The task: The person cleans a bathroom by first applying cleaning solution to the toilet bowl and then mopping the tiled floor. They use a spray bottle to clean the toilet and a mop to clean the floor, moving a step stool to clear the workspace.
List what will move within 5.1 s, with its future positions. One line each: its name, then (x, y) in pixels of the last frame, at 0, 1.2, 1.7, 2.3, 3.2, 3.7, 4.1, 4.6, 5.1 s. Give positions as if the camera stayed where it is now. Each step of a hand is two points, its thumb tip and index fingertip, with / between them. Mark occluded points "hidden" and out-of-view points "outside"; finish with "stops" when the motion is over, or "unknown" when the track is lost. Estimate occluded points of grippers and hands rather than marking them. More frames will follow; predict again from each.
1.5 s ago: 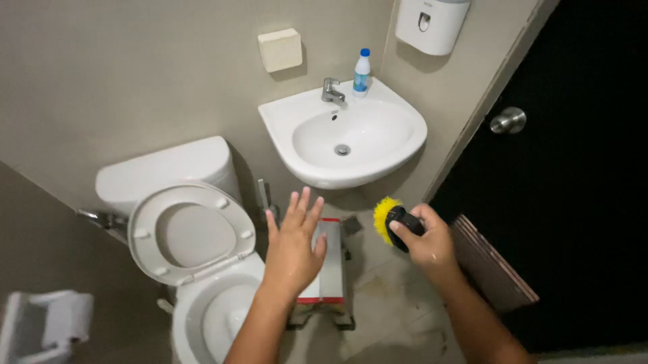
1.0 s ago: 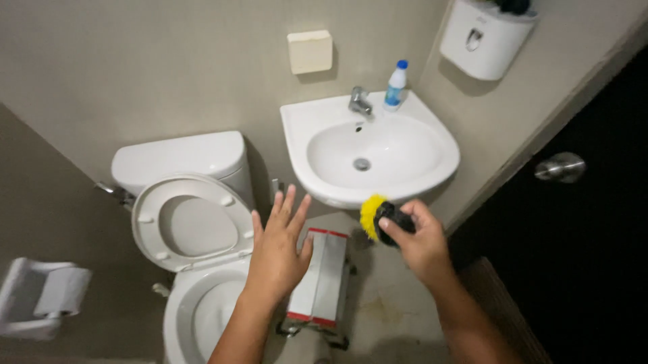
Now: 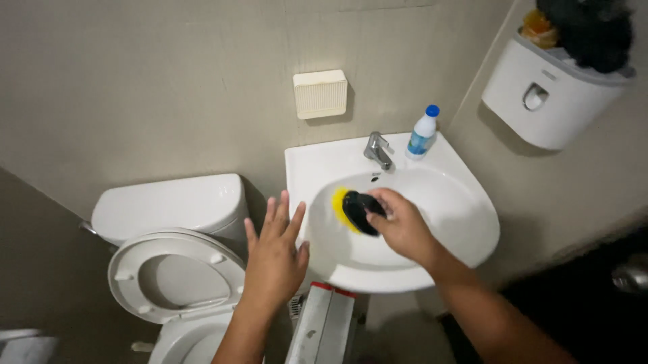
black scrub brush with yellow bristles: (355, 210) (332, 169) (350, 159) stops
white cleaner bottle with blue label: (422, 134) (422, 134) (422, 134) (428, 143) (419, 177) (336, 239) (269, 305) (221, 362) outside
blue bottle cap: (432, 110) (432, 110) (432, 110) (440, 120) (436, 149) (359, 230) (272, 314) outside outside
left hand: (305, 247)/(302, 203) (317, 218)/(321, 173) (366, 208)/(359, 165) (416, 183)/(399, 142) (400, 211)/(375, 153) (347, 245)/(330, 224) (297, 295)/(276, 280) (244, 355)/(222, 340) outside
right hand: (368, 218)/(366, 201) (345, 163)/(324, 153) (370, 180)/(360, 157) (427, 142)/(434, 117) (419, 166)/(416, 147) (335, 233)/(347, 218) (272, 312)/(267, 287) outside/(230, 351) outside

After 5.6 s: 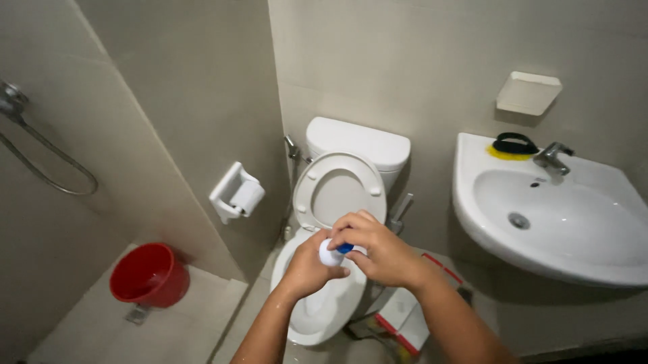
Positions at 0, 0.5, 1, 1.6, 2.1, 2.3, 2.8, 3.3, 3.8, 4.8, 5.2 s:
white cleaner bottle with blue label: (330, 253) (304, 246) (343, 237) (345, 255) (328, 277) (318, 277) (320, 253) (361, 260) (365, 291) (335, 264) (366, 264)
left hand: (348, 273)/(338, 238) (316, 247)/(318, 229) (332, 225)/(320, 202) (320, 237)/(320, 216) (305, 245)/(309, 226) (297, 246)/(295, 225) (295, 250)/(292, 229) (320, 252)/(321, 234) (311, 263)/(314, 243) (299, 266)/(299, 243) (315, 267)/(317, 245)
right hand: (348, 258)/(335, 246) (306, 273)/(311, 228) (337, 257)/(353, 239) (344, 276)/(359, 261) (330, 295)/(340, 282) (319, 295)/(330, 283) (317, 269)/(332, 258) (355, 274)/(373, 268) (370, 314)/(381, 299) (338, 280)/(346, 270) (371, 284)/(379, 271)

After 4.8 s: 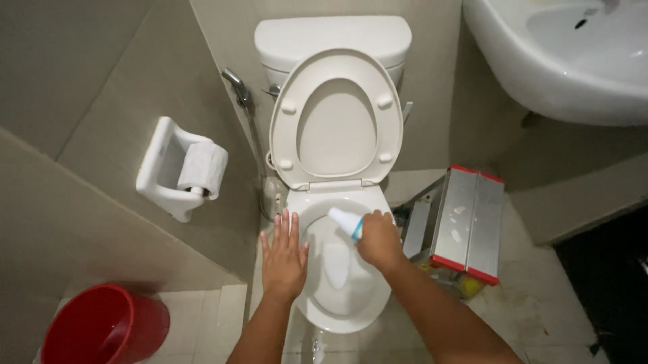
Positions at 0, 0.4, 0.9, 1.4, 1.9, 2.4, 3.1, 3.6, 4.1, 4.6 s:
white cleaner bottle with blue label: (350, 223) (389, 210) (403, 206) (358, 203) (354, 250) (393, 215) (329, 202) (361, 174) (392, 201) (367, 249)
left hand: (305, 243)/(294, 214) (328, 237)/(319, 207) (332, 238)/(314, 210) (297, 252)/(278, 224) (278, 273)/(281, 223) (295, 269)/(304, 217) (290, 254)/(285, 207) (282, 246)/(276, 201) (298, 256)/(306, 206) (292, 271)/(305, 219)
right hand: (361, 242)/(366, 226) (403, 231)/(407, 212) (411, 229)/(418, 209) (380, 219)/(378, 207) (378, 267)/(374, 249) (410, 235)/(410, 216) (348, 217)/(347, 201) (377, 192)/(380, 175) (411, 216)/(414, 197) (389, 270)/(386, 251)

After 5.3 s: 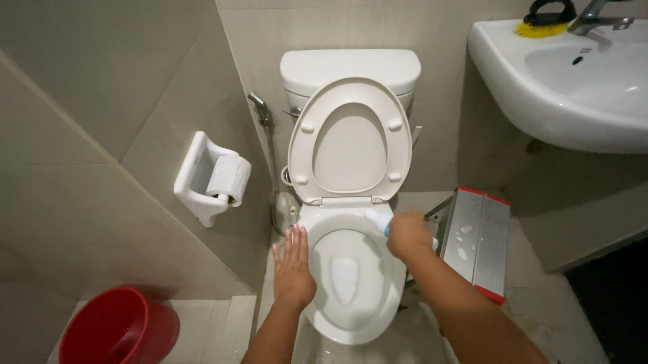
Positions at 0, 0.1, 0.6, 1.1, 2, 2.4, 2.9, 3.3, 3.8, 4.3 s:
white cleaner bottle with blue label: (383, 222) (392, 228) (370, 227) (378, 211) (392, 197) (400, 188) (405, 190) (465, 180) (513, 172) (513, 101)
blue bottle cap: hidden hidden hidden hidden hidden hidden (465, 171) (545, 123) (601, 125) (543, 80)
left hand: (297, 277)/(301, 228) (298, 277)/(307, 227) (320, 262)/(325, 214) (305, 262)/(310, 213) (349, 222)/(345, 178) (408, 233)/(384, 178) (410, 224)/(396, 192) (467, 215)/(453, 176) (520, 195)/(509, 167) (508, 126)/(503, 97)
right hand: (397, 239)/(398, 227) (407, 248)/(412, 232) (393, 241)/(391, 233) (396, 229)/(397, 216) (381, 209)/(392, 193) (386, 196)/(396, 176) (458, 176)/(449, 165) (548, 137)/(532, 113) (606, 139)/(575, 118) (597, 21)/(576, 30)

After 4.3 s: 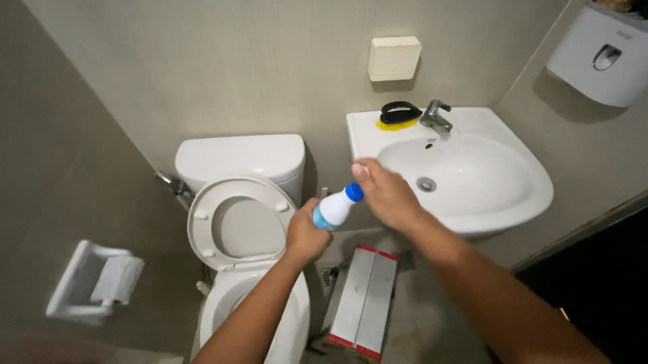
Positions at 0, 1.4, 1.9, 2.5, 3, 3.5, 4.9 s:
white cleaner bottle with blue label: (332, 210) (425, 140) (467, 112) (445, 114) (455, 112) (453, 105) (465, 97)
blue bottle cap: (354, 191) (443, 107) (475, 93) (449, 99) (459, 96) (458, 90) (472, 78)
left hand: (327, 234)/(326, 206) (423, 167)/(423, 145) (465, 146)/(449, 120) (431, 145)/(424, 100) (426, 138)/(417, 99) (427, 131)/(412, 99) (391, 142)/(384, 115)
right hand: (356, 170)/(355, 165) (427, 127)/(428, 114) (453, 130)/(463, 108) (431, 130)/(443, 108) (439, 129)/(454, 112) (436, 124)/(455, 104) (424, 166)/(428, 130)

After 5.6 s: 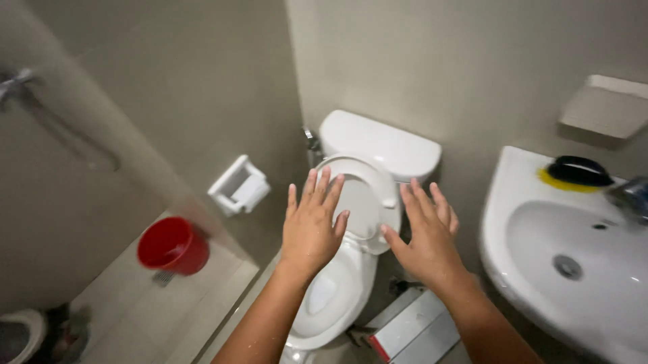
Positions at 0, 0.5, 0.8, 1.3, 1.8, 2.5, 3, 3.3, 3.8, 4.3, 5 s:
left hand: (345, 213)/(338, 176) (246, 262)/(222, 228) (186, 295)/(152, 264) (16, 351)/outside outside outside outside outside outside outside outside
right hand: (385, 230)/(405, 187) (306, 264)/(307, 215) (258, 284)/(249, 234) (122, 313)/(112, 267) (4, 342)/outside outside outside outside outside outside outside

